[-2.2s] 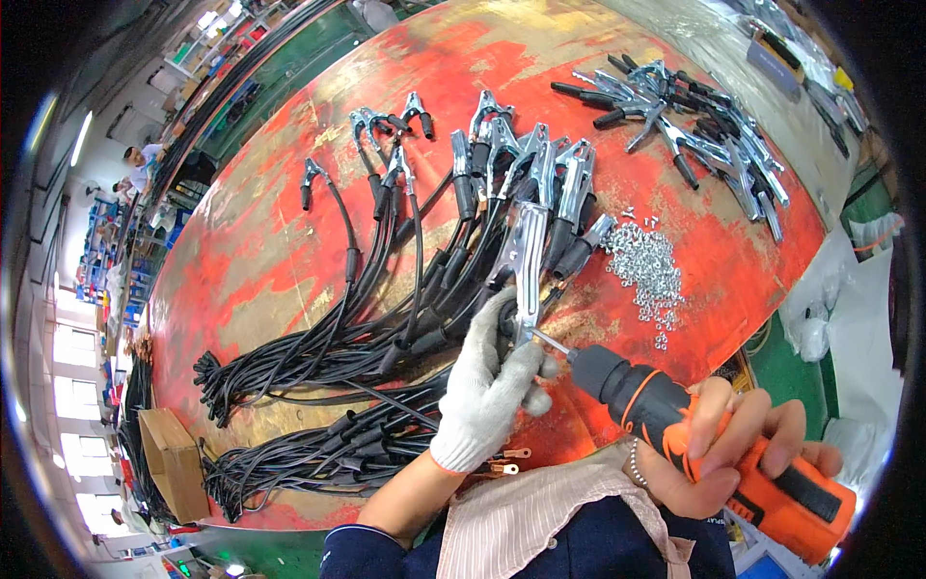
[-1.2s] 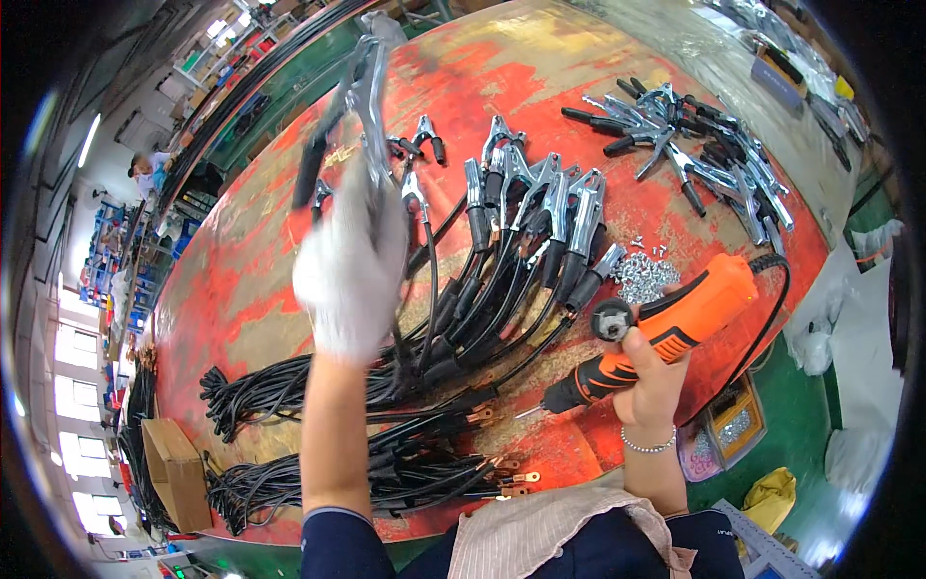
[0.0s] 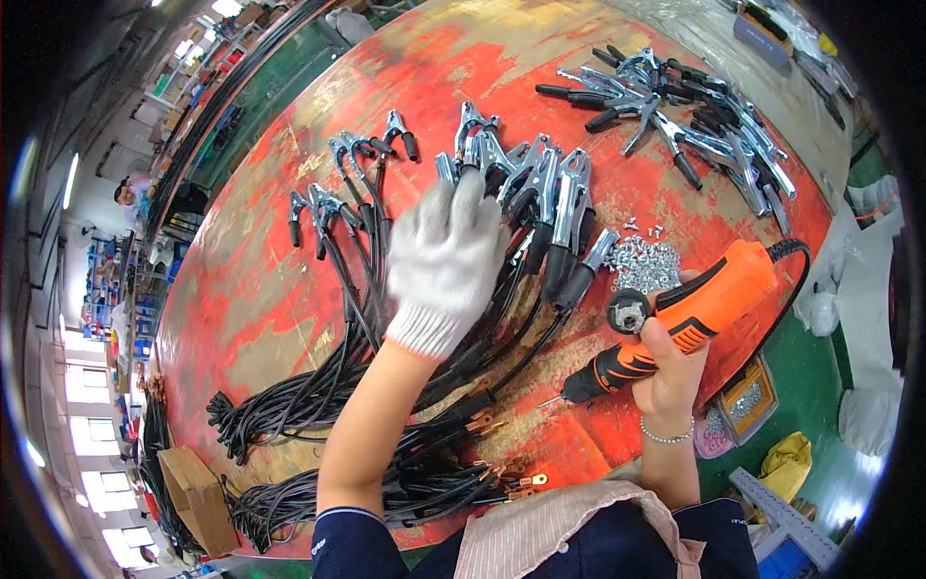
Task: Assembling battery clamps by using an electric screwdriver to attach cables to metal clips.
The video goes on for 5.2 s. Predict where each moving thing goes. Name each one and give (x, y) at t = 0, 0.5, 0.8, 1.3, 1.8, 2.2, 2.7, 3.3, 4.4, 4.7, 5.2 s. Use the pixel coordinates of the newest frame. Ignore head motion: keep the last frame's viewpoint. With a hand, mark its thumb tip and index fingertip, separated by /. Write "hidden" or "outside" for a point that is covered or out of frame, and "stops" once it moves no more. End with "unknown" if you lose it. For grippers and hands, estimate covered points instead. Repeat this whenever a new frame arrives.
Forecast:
orange electric screwdriver: (677, 321) (711, 346) (724, 351) (724, 355) (599, 339) (603, 358) (731, 484) (711, 484) (619, 337) (638, 329) (668, 327)
round black nut holder: (628, 311) (661, 334) (675, 338) (672, 348) (509, 368) hidden hidden hidden hidden (581, 328) (608, 335)
metal clamp with black cable: hidden (514, 171) (511, 178) (507, 162) (479, 302) (520, 324) (485, 284) (474, 281) (557, 313) (277, 151) (301, 224)
left hand: (495, 234)/(492, 211) (495, 222)/(487, 216) (500, 240)/(493, 208) (492, 240)/(478, 220) (491, 433)/(480, 368) (507, 448)/(502, 370) (521, 392)/(497, 330) (524, 385)/(486, 326) (515, 408)/(487, 345) (316, 205)/(284, 181) (507, 215)/(488, 190)
right hand: (643, 327)/(682, 274) (675, 354)/(708, 297) (695, 357)/(729, 300) (690, 371)/(726, 302) (527, 379)/(566, 304) (526, 409)/(559, 325) (769, 543)/(852, 455) (734, 544)/(835, 484) (527, 402)/(566, 325) (599, 338)/(628, 280) (635, 339)/(662, 269)

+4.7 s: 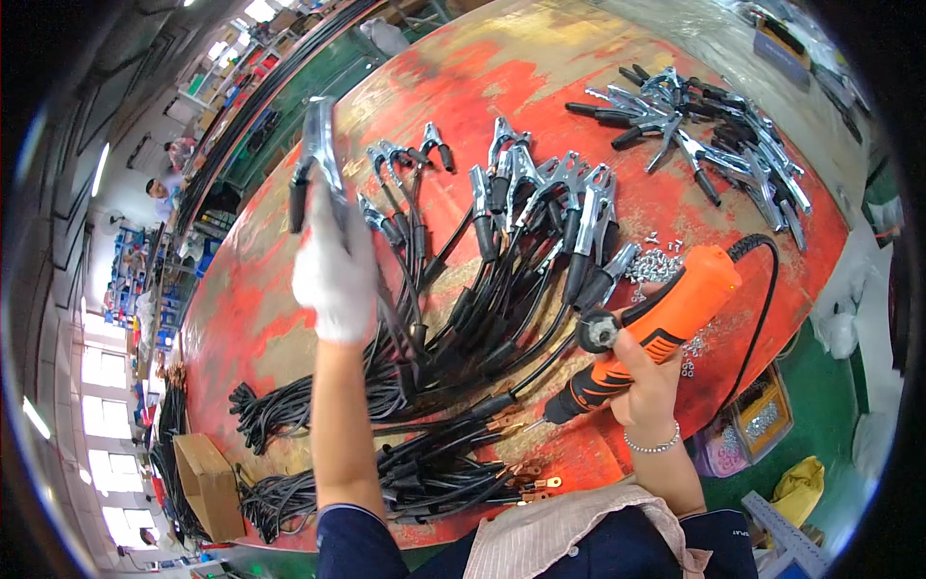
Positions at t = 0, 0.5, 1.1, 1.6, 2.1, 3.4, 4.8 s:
orange electric screwdriver: (651, 333) (679, 332) (726, 408) (717, 391) (615, 341) (736, 462) (674, 326)
round black nut holder: (598, 331) (622, 338) (662, 410) (651, 401) hidden hidden (621, 328)
metal clamp with black cable: (318, 156) (335, 228) (335, 228) (335, 228) (335, 228) (335, 228) hidden
metal clamp with black cable: hidden hidden (643, 343) (629, 295) (537, 319) (509, 296) (300, 169)
left hand: (355, 208)/(325, 185) (533, 227)/(515, 203) (580, 368)/(574, 357) (562, 388)/(558, 377) (526, 432)/(518, 354) (552, 385)/(514, 333) (316, 192)/(277, 181)
right hand: (613, 340)/(643, 288) (647, 341)/(674, 277) (686, 422)/(739, 347) (664, 412)/(716, 336) (543, 385)/(575, 324) (744, 500)/(837, 438) (637, 335)/(670, 282)

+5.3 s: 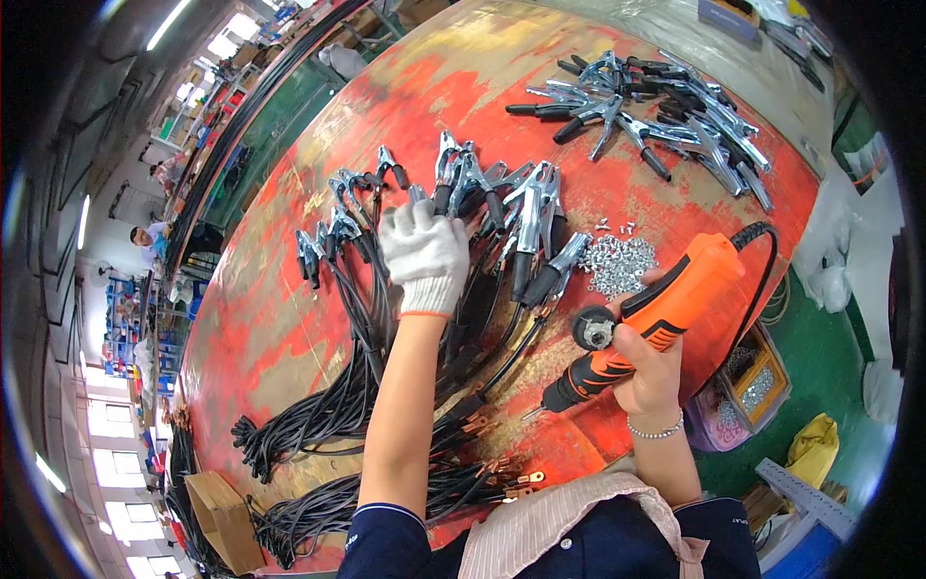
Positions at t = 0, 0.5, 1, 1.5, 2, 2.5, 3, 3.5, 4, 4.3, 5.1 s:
orange electric screwdriver: (654, 318) (717, 366) (640, 346) (581, 336) (698, 429) (688, 439) (675, 451) (594, 329) (631, 308) (642, 305) (588, 333)
round black nut holder: (595, 329) (639, 363) (553, 363) (514, 359) (480, 355) (477, 353) (510, 341) (544, 329) (576, 317) (587, 317) hidden
metal clamp with black cable: hidden (586, 350) (485, 292) (511, 321) (497, 290) (481, 284) (515, 293) (558, 314) (308, 235) (311, 251) (311, 251)
metal clamp with black cable: (418, 198) (418, 198) (418, 198) (418, 198) (418, 198) (418, 198) (418, 198) (418, 198) (418, 198) (425, 214) (500, 323)
left hand: (459, 222)/(440, 222) (539, 402)/(533, 363) (490, 398)/(478, 368) (496, 425)/(495, 358) (505, 384)/(490, 332) (511, 375)/(474, 323) (519, 371)/(496, 326) (504, 395)/(473, 337) (323, 222)/(285, 200) (472, 252)/(444, 250) (488, 419)/(475, 344)
right hand: (616, 333)/(647, 272) (666, 383)/(716, 308) (570, 375)/(614, 308) (511, 385)/(533, 326) (717, 471)/(798, 374) (727, 479)/(826, 407) (701, 477)/(758, 436) (521, 380)/(554, 314) (590, 327)/(623, 260) (607, 322)/(636, 261) (525, 367)/(556, 307)

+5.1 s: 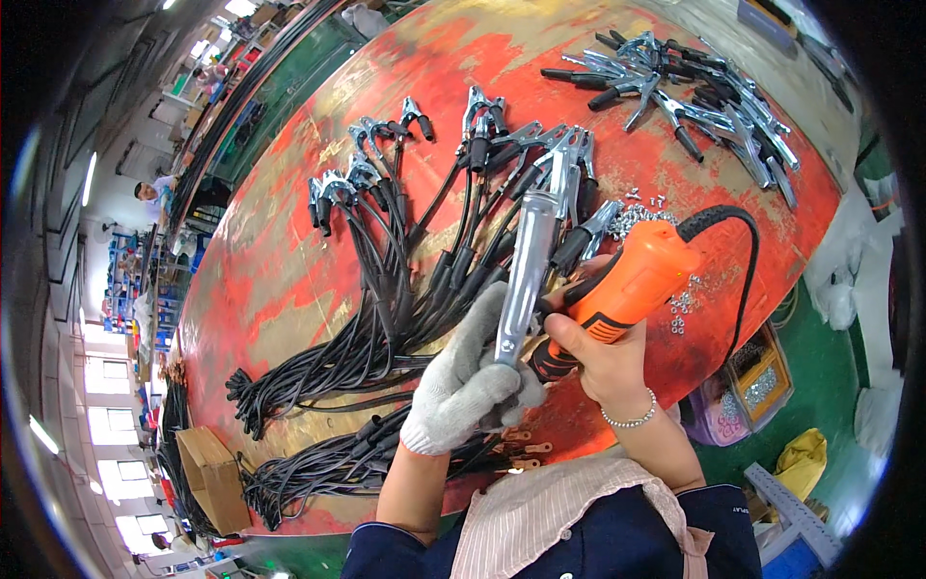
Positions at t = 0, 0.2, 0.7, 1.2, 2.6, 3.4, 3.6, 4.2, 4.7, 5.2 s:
orange electric screwdriver: (619, 294) (609, 292) (734, 373) (724, 424) (604, 284) (698, 280) (710, 287) (715, 285) (703, 283) (723, 284)
metal clamp with black cable: (527, 275) (529, 277) (514, 244) (528, 244) (578, 279) (320, 200) stops
metal clamp with black cable: (564, 164) (564, 164) (564, 164) (564, 164) (564, 164) (564, 164) (552, 179) (529, 166) (580, 169) (575, 168)
left hand: (510, 376)/(496, 297) (513, 379)/(518, 299) (534, 333)/(515, 276) (548, 330)/(523, 274) (505, 351)/(490, 291) (532, 237)/(511, 233) (525, 230)/(500, 225) (509, 213)/(494, 209) (536, 273)/(519, 259) (542, 238)/(526, 231)
right hand: (551, 323)/(586, 264) (537, 334)/(569, 269) (725, 374)/(787, 329) (753, 503)/(859, 438) (541, 332)/(566, 265) (669, 297)/(698, 229) (679, 310)/(702, 239) (680, 306)/(704, 239) (668, 305)/(693, 236) (684, 302)/(708, 236)

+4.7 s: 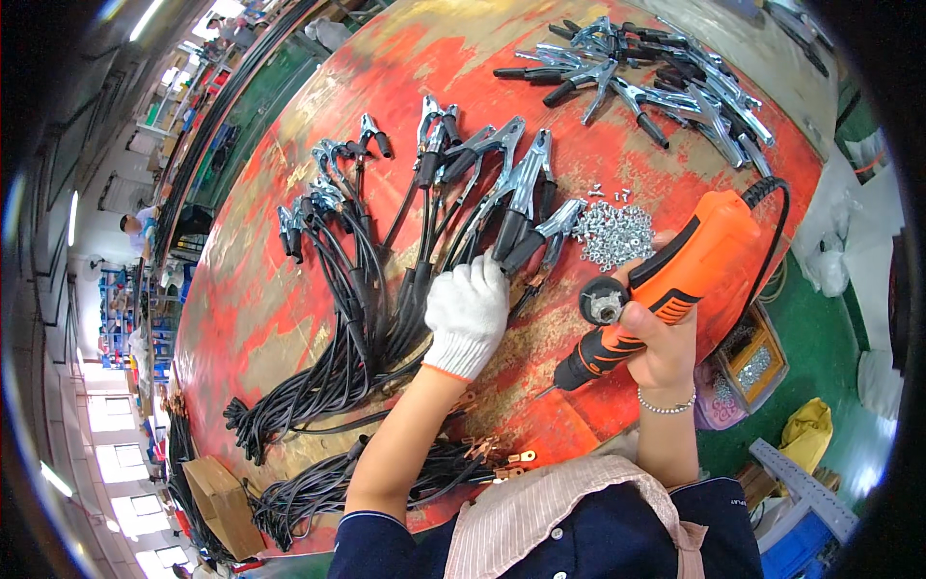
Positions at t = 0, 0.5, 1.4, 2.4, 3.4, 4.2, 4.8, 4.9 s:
orange electric screwdriver: (666, 287) (689, 285) (700, 281) (520, 311) (657, 442) (622, 462) (602, 304) (553, 294)
round black nut holder: (603, 301) (622, 297) (643, 287) (458, 338) (440, 334) (456, 332) hidden hidden
metal clamp with black cable: (528, 177) (522, 176) (528, 174) (432, 307) (443, 274) (466, 270) (502, 258) (509, 283)
metal clamp with black cable: (553, 226) (547, 219) (570, 233) stops
left hand: (501, 283)/(483, 271) (504, 247)/(489, 241) (517, 227)/(499, 217) (444, 411)/(452, 338) (473, 363)/(446, 307) (482, 348)/(457, 301) (449, 349)/(420, 290) (469, 362)/(437, 304)
right hand: (625, 316)/(653, 236) (644, 310)/(670, 233) (664, 304)/(689, 237) (460, 367)/(478, 304) (684, 554)/(817, 440) (601, 518)/(782, 489) (518, 345)/(556, 287) (484, 350)/(512, 282)

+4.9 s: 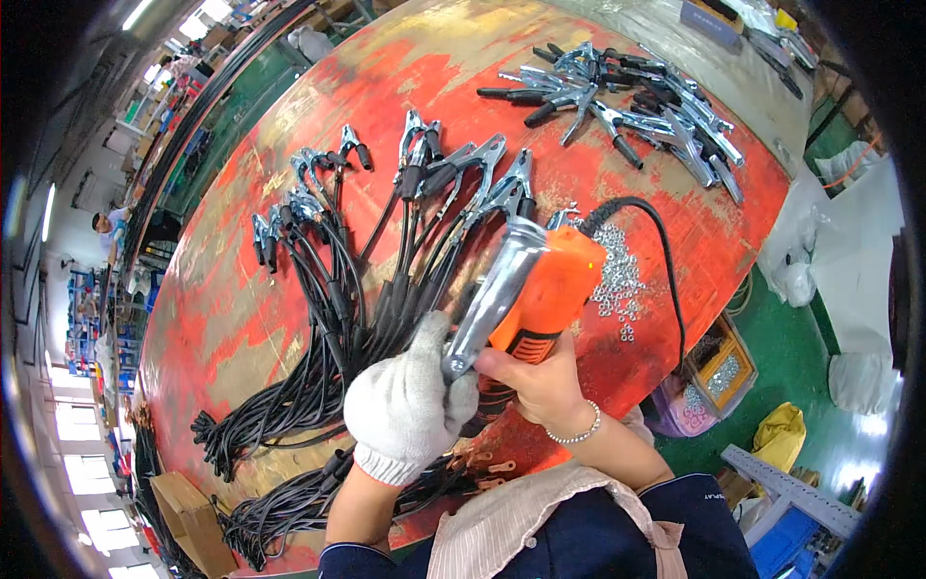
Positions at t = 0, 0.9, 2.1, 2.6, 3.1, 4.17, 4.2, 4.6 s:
orange electric screwdriver: (543, 301) (660, 287) (548, 292) (530, 285) (678, 402) (671, 394) (673, 393) (692, 378)
round black nut holder: hidden (618, 271) (467, 315) (457, 320) (447, 325) (436, 321) (437, 319) (447, 306)
metal clamp with black cable: (495, 294) (266, 236) stops
metal clamp with black cable: hidden hidden (427, 271) (447, 276) (454, 264) (422, 257) (424, 255) (464, 248)
left hand: (460, 367)/(432, 309) (452, 227)/(445, 205) (436, 361)/(422, 309) (461, 376)/(448, 317) (474, 347)/(456, 294) (470, 337)/(428, 291) (470, 337)/(430, 292) (477, 330)/(443, 279)
right hand: (477, 354)/(503, 290) (639, 280)/(657, 240) (490, 322)/(519, 266) (470, 343)/(489, 283) (744, 475)/(823, 372) (736, 399)/(792, 342) (736, 399)/(791, 343) (746, 404)/(805, 367)

